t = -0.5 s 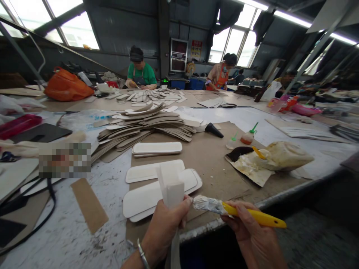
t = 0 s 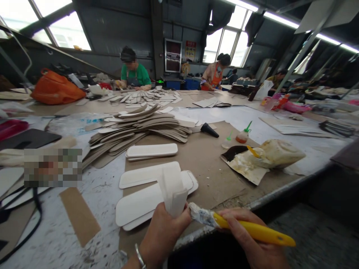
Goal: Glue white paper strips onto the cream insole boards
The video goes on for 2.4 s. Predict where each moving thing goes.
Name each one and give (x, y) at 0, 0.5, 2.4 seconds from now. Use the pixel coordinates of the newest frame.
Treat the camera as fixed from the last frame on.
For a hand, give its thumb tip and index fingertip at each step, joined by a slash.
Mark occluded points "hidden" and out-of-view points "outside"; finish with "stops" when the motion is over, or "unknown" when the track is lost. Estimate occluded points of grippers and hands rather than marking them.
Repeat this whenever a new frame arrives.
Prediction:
yellow-handled glue brush: (237, 226) (248, 223) hidden
bundle of white paper strips: (175, 203) (185, 201) (119, 216)
left hand: (191, 208)/(189, 213) (203, 210)/(199, 216) (141, 202)/(143, 205)
right hand: (228, 217)/(223, 219) (245, 214)/(239, 216) unknown

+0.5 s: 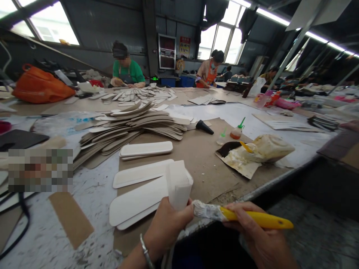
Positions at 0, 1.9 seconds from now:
bundle of white paper strips: (178, 198) (110, 217)
left hand: (196, 206)/(192, 212) (132, 202)/(136, 205)

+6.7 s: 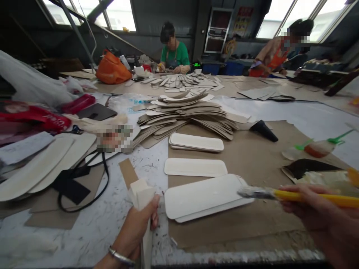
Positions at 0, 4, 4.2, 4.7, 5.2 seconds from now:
yellow-handled glue brush: (294, 197) (268, 191) (234, 203) (268, 189) (280, 191)
bundle of white paper strips: (145, 213) (156, 200) (156, 204) (157, 199) (156, 208)
left hand: (162, 193)/(156, 213) (173, 200)/(169, 210) (172, 203)/(165, 222) (173, 201)/(170, 211) unknown
right hand: (299, 185)/(293, 187) (260, 186)/(258, 188) (223, 196)/(219, 201) (258, 183)/(259, 186) (268, 183)/(267, 187)

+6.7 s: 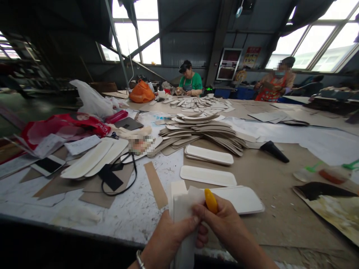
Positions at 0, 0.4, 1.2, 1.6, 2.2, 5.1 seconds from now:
yellow-handled glue brush: (212, 205) (226, 207) (204, 194) (199, 196) (198, 196) (268, 206)
bundle of white paper strips: (181, 218) (184, 217) (175, 204) (173, 202) (201, 238) (196, 230)
single white paper strip: (192, 217) (200, 219) (230, 214) (230, 217) (230, 220) (223, 204)
left hand: (204, 215)/(204, 215) (206, 219)/(203, 217) (190, 200)/(188, 206) (186, 202)/(186, 210) (178, 226)/(195, 209) (180, 214)/(197, 203)
right hand: (194, 203)/(199, 213) (209, 190)/(209, 198) (200, 200)/(203, 203) (197, 199)/(201, 201) (196, 200)/(199, 200) (261, 205)/(259, 208)

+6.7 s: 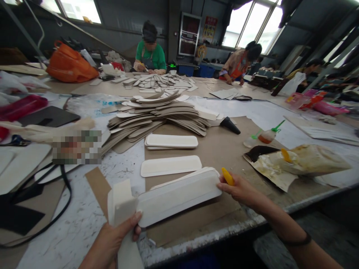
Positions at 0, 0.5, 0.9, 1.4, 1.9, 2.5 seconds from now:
yellow-handled glue brush: (231, 183) (235, 193) (222, 165) (220, 149) (181, 190) (183, 198)
bundle of white paper strips: (123, 218) (114, 227) (120, 181) (121, 179) (132, 211) (133, 216)
single white paper strip: (179, 199) (181, 199) (173, 168) (170, 166) stops
cream insole board: (179, 198) (181, 199) (173, 168) (171, 165) stops
left hand: (145, 213)/(137, 218) (137, 209)/(134, 214) (138, 174)/(135, 182) (139, 174)/(134, 185) (151, 209)/(147, 211) (150, 213)/(148, 215)
right hand: (216, 184)/(221, 185) (215, 186)/(223, 195) (200, 162)/(212, 168) (204, 146)/(212, 154) (186, 172)/(175, 184) (176, 192)/(180, 195)

